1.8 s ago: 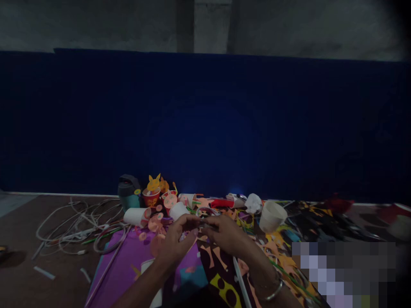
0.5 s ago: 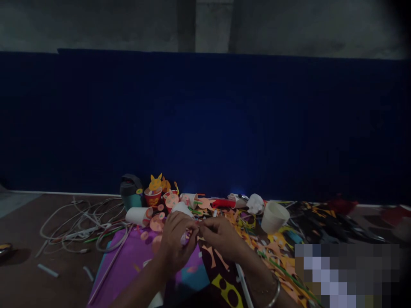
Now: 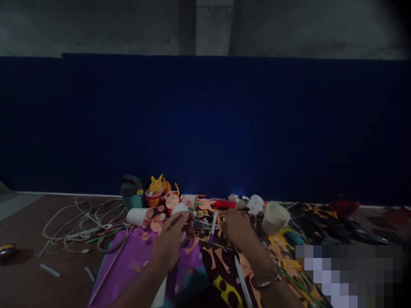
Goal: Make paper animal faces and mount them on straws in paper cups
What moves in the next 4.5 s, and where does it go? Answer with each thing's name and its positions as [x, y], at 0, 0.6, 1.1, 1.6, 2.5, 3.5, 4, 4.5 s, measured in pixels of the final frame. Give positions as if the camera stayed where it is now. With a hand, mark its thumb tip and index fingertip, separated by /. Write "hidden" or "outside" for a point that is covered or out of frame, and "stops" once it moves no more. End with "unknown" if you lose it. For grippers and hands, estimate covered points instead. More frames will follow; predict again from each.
left hand: [189, 214]/[192, 215] [191, 223]/[197, 220] [189, 226]/[194, 226] [192, 231]/[196, 234] unknown
right hand: [221, 220]/[219, 220] [204, 221]/[201, 223] [200, 226]/[198, 227] [201, 235]/[201, 239] [207, 242]/[208, 244] [203, 240]/[206, 240] [203, 240]/[207, 228] [205, 217]/[203, 221]

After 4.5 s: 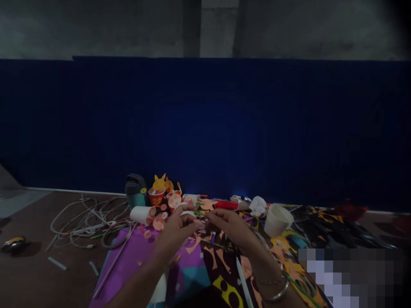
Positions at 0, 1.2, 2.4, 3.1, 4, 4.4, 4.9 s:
left hand: [202, 222]/[196, 210] [198, 220]/[194, 210] [203, 230]/[201, 214] [206, 237]/[207, 209] [203, 227]/[201, 207] [198, 222]/[194, 206] [200, 223]/[196, 207]
right hand: [207, 216]/[205, 220] [204, 223]/[201, 234] [206, 217]/[205, 218] [209, 216]/[206, 219] [213, 214]/[212, 217] [208, 229]/[206, 234] [207, 227]/[206, 233]

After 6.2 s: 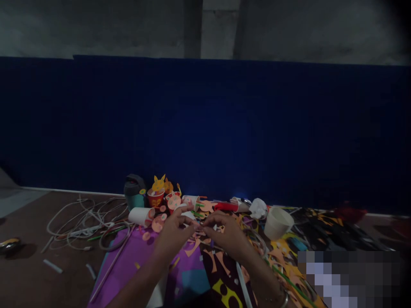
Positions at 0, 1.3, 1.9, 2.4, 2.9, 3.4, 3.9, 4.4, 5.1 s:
white paper cup with pink pig face on a straw: [157, 291] [156, 278] [197, 279] [197, 278] [198, 277] [199, 277] [201, 274] [204, 271] [200, 242]
left hand: [199, 224]/[194, 206] [158, 246]/[161, 221] [196, 239]/[197, 232] [197, 238]/[198, 232] [197, 239]/[198, 233] [198, 236]/[198, 232] [197, 236]/[196, 237] [199, 238]/[197, 242] [185, 220]/[184, 221]
right hand: [205, 228]/[203, 229] [204, 220]/[207, 221] [203, 221]/[207, 221] [204, 223]/[206, 222] [204, 222]/[206, 221] [203, 229]/[204, 218] [204, 224]/[204, 214] [205, 227]/[206, 211] [201, 243]/[197, 223]

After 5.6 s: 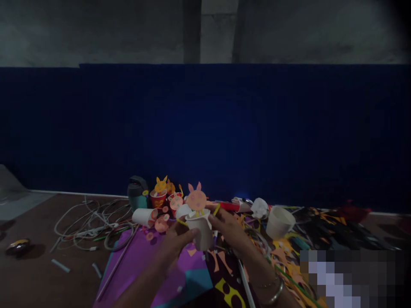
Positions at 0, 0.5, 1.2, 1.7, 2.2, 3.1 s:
white paper cup with pink pig face on a straw: [200, 228] [204, 242] [204, 236] [205, 240] [205, 238] [167, 260]
left hand: [199, 230]/[199, 213] [206, 245]/[209, 227] [195, 224]/[193, 225] [199, 232]/[202, 219] [206, 241]/[207, 226] [165, 254]/[160, 243]
right hand: [208, 215]/[204, 207] [207, 222]/[206, 220] [208, 219]/[210, 225] [208, 220]/[207, 224] [210, 214]/[207, 217] [230, 195]/[235, 197]

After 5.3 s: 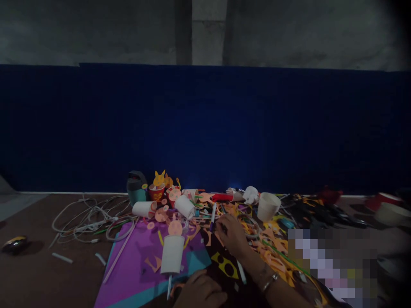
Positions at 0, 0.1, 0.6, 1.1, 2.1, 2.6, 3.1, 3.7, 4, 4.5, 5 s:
yellow paper scrap: hidden hidden hidden hidden hidden hidden hidden [232, 216] [233, 223] [231, 224] [220, 225]
left hand: [223, 307]/[229, 302] [221, 304]/[226, 296] outside/[226, 299] [223, 307]/[227, 299] [224, 307]/[228, 300] [226, 307]/[229, 302] [215, 285]/[224, 279] [222, 213]/[221, 210] [226, 214]/[224, 215] [221, 213]/[215, 207] [223, 231]/[220, 236]
right hand: [219, 224]/[216, 227] [220, 223]/[218, 226] [227, 222]/[227, 227] [232, 222]/[227, 218] [223, 228]/[220, 220] [217, 231]/[218, 224] unknown

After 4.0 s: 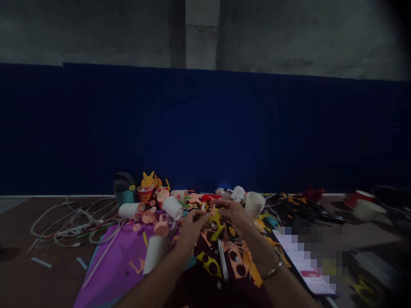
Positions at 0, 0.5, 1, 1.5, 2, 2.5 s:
yellow paper scrap: [216, 222] [214, 223] [204, 225] [189, 225] [187, 223] [190, 227]
left hand: [209, 214]/[208, 215] [205, 212]/[201, 207] [206, 231]/[204, 235] [187, 229]/[185, 229] [183, 225]/[182, 224] [187, 226]/[187, 226]
right hand: [218, 212]/[213, 202] [219, 207]/[218, 195] [220, 212]/[217, 211] [231, 226]/[228, 224] [208, 221]/[210, 213] [192, 243]/[191, 233]

